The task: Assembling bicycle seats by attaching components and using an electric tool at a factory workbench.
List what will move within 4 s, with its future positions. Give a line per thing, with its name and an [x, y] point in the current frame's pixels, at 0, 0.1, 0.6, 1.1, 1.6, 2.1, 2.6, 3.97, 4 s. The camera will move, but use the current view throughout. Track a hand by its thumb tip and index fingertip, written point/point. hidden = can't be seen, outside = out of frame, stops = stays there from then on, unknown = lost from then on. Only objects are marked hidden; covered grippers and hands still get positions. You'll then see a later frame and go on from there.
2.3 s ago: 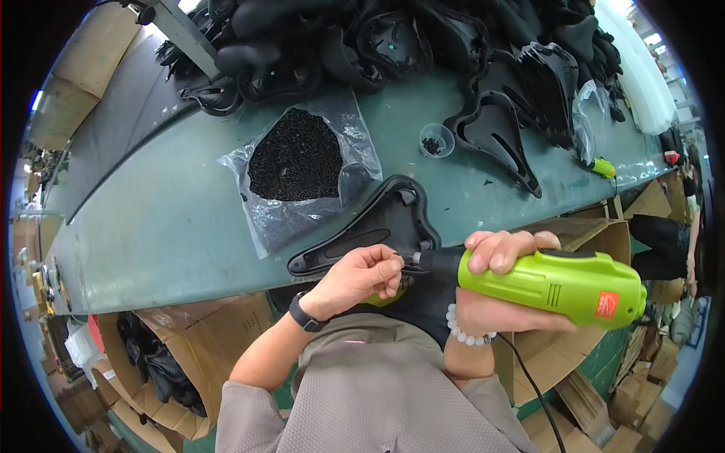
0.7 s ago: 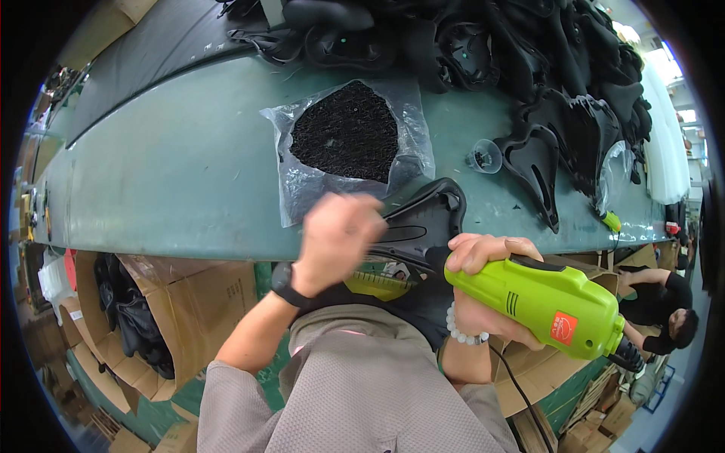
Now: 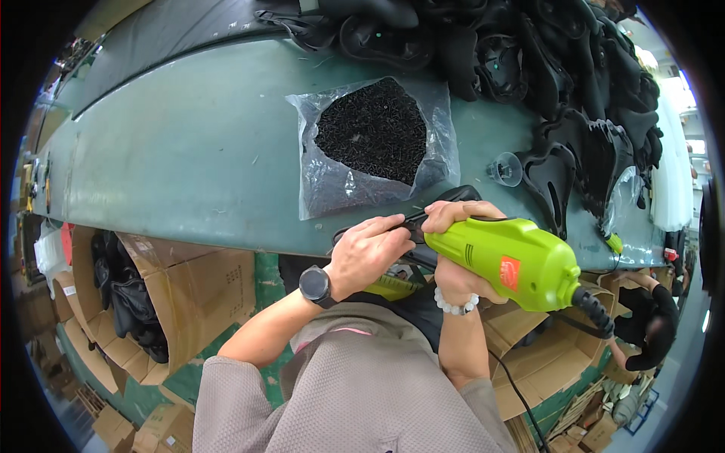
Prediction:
green electric screwdriver: [498, 258] [488, 256] [525, 266] [523, 279] [503, 283] [468, 295] [512, 300] [557, 267] [548, 261]
black bicycle saddle with fitted shell: [417, 229] [415, 230] [422, 232] [424, 232] [424, 232] [424, 232] [433, 224] [80, 286] [80, 286]
left hand: [408, 246]/[402, 235] [409, 248]/[401, 236] [408, 252]/[414, 232] [372, 172]/[361, 146] [332, 127]/[326, 124] [363, 177]/[358, 174] [403, 246]/[406, 235] [145, 243]/[159, 230] [139, 243]/[156, 231]
right hand: [509, 315]/[463, 196] [496, 304]/[453, 196] [542, 320]/[496, 216] [537, 313]/[496, 229] [488, 297]/[473, 234] [436, 282]/[438, 251] [497, 297]/[476, 242] [584, 272]/[557, 242] [577, 269]/[547, 235]

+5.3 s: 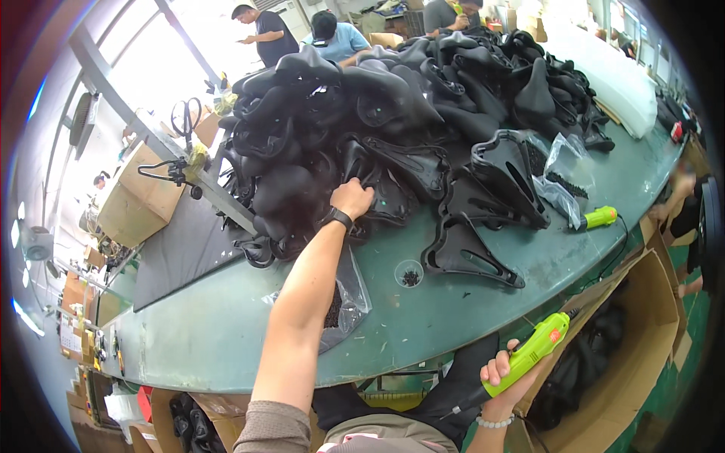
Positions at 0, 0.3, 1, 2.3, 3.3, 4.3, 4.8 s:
green electric screwdriver: [521, 360] [514, 362] [501, 359] [476, 335] [413, 317] [406, 377] [388, 369]
black padded saddle with green dot: [383, 196] [322, 245] [375, 350] [375, 350] [367, 350] [407, 336] [403, 337]
black slotted plastic saddle shell: [467, 251] [467, 251] [467, 251] [377, 346] [368, 350] [405, 334] [402, 336]
left hand: [366, 188]/[352, 185] [299, 253]/[297, 238] [392, 386]/[395, 380] [353, 332]/[362, 324] [328, 371]/[332, 356] [369, 372]/[366, 353] [369, 373]/[367, 356]
right hand: [550, 357]/[514, 343] [544, 360]/[505, 347] [535, 351]/[488, 342] [501, 326]/[457, 328] [405, 341]/[431, 322] [422, 432]/[392, 331] [413, 423]/[367, 330]

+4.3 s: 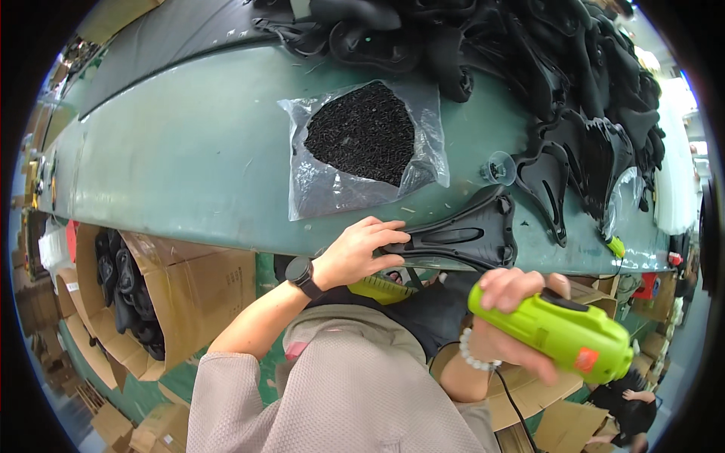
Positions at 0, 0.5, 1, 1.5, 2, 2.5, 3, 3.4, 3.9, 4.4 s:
green electric screwdriver: [549, 326] [530, 308] [516, 279] [536, 240] [513, 216] [524, 231] stops
black padded saddle with green dot: [459, 237] [460, 237] [464, 236] [454, 233] [453, 222] [447, 217] [453, 225] [462, 228] [464, 239] [477, 253]
black slotted plastic saddle shell: [464, 236] [467, 237] [467, 236] [457, 232] [455, 223] [451, 218] [455, 226] [462, 228] [461, 233] [476, 251]
black-handled scissors: hidden hidden hidden hidden hidden hidden [554, 196] [559, 224] [520, 281] [456, 292]
left hand: [397, 261]/[405, 235] [399, 263]/[408, 242] [391, 236]/[394, 223] [379, 223]/[387, 212] [416, 252]/[418, 206] [414, 249]/[411, 211] [418, 254]/[417, 216] [411, 247]/[407, 209] [423, 255]/[410, 234] [431, 290]/[421, 282]
right hand: [543, 392]/[565, 268] [539, 382]/[524, 245] [541, 311]/[494, 249] [530, 247]/[542, 245] [503, 223]/[521, 220] [559, 203]/[559, 200] [557, 199]/[560, 200] [557, 241]/[566, 232] [493, 282]/[493, 280] [457, 283]/[445, 277]

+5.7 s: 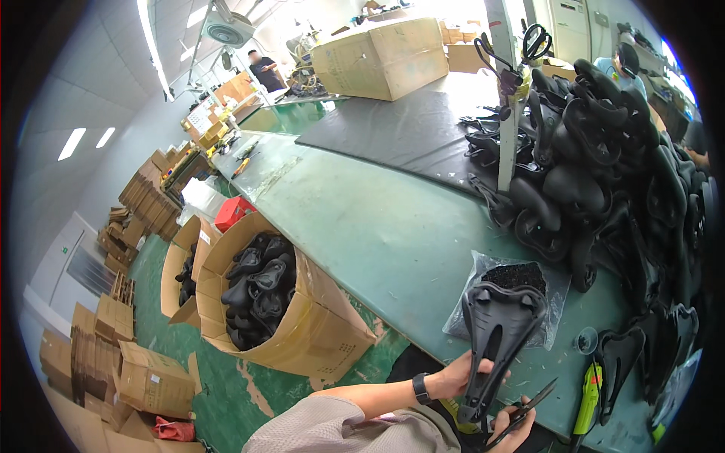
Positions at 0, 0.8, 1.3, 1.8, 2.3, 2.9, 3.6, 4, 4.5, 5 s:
black padded saddle with green dot: [501, 334] [490, 297] [488, 299] [488, 301] [485, 298] [474, 292] [334, 275] [385, 279] [501, 347] [546, 380]
black slotted plastic saddle shell: [496, 334] [475, 285] [479, 288] [479, 290] [475, 288] [464, 282] [329, 273] [384, 277] [507, 349] [550, 379]
black-handled scissors: [517, 417] [468, 419] [467, 410] [467, 412] [468, 415] [463, 411] [418, 300] [409, 283] stops
left hand: [496, 363]/[505, 363] [476, 297]/[498, 305] [478, 297]/[498, 314] [475, 296]/[498, 315] [470, 297]/[496, 312] [460, 294]/[486, 309] [337, 286]/[353, 289] [389, 303]/[396, 302] [469, 394]/[495, 354] [480, 410]/[490, 382]
right hand: [502, 411]/[520, 401] [499, 437]/[434, 420] [502, 414]/[436, 410] [499, 415]/[437, 415] [491, 419]/[439, 421] [495, 418]/[435, 415] [421, 312]/[432, 297] [414, 322]/[427, 305] [467, 398]/[493, 379] [493, 406]/[522, 400]

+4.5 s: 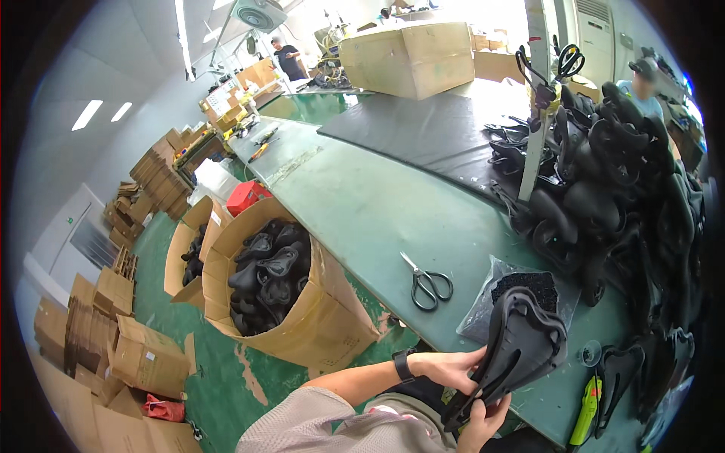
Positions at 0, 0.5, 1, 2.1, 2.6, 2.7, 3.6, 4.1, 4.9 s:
green electric screwdriver: [586, 412] [586, 412] [586, 409] [588, 376] [556, 391] [548, 380] [527, 362] [558, 381] [573, 407]
black padded saddle with green dot: [512, 351] [560, 384] [553, 377] [546, 366] [537, 362] [537, 361] [512, 361] [502, 374] [524, 374]
black slotted plastic saddle shell: [518, 353] [567, 382] [558, 378] [548, 363] [536, 361] [536, 359] [510, 358] [499, 374] [522, 376]
left hand: [480, 395]/[506, 357] [487, 412]/[497, 386] [489, 376]/[497, 349] [491, 374]/[503, 364] [493, 376]/[504, 365] [494, 377]/[505, 365] [491, 374]/[501, 365] [487, 373]/[497, 361] [517, 292]/[515, 286]
right hand: [476, 399]/[501, 382] [498, 410]/[525, 406] [573, 426]/[591, 422] [573, 390]/[593, 383] [540, 449]/[577, 366] [527, 442]/[558, 359] [503, 381]/[519, 343] [557, 402]/[560, 351] [584, 441]/[581, 385]

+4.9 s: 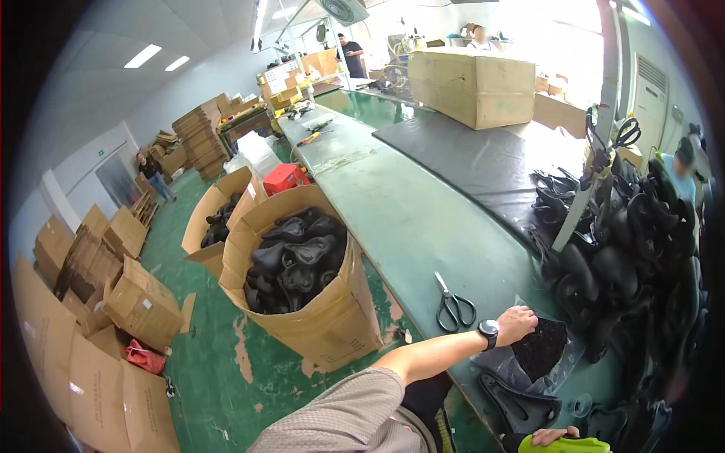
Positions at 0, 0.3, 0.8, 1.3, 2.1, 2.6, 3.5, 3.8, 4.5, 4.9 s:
green electric screwdriver: [561, 446] [553, 452] [553, 448] outside outside outside outside outside [572, 444] [557, 436]
black padded saddle with green dot: [521, 405] [521, 405] [521, 405] [521, 413] [510, 408] [510, 408] [511, 416] [502, 406] [502, 414] [505, 416]
black slotted plastic saddle shell: [521, 405] [521, 405] [521, 405] [521, 412] [510, 409] [510, 409] [510, 419] [502, 408] [502, 417] [506, 419]
left hand: [531, 333]/[530, 328] [511, 427]/[523, 420] [509, 429]/[521, 423] [483, 403]/[512, 379] [526, 339]/[525, 331] [532, 341]/[527, 335] [506, 428]/[512, 419] [501, 419]/[503, 415] [503, 426]/[505, 419] [502, 430]/[505, 423]
right hand: outside/[571, 428] outside/[573, 440] outside/[577, 438] outside/[584, 440] outside/[580, 444] outside/[581, 445] outside/[577, 450] outside/[566, 441] outside/[575, 420] [543, 440]/[561, 417]

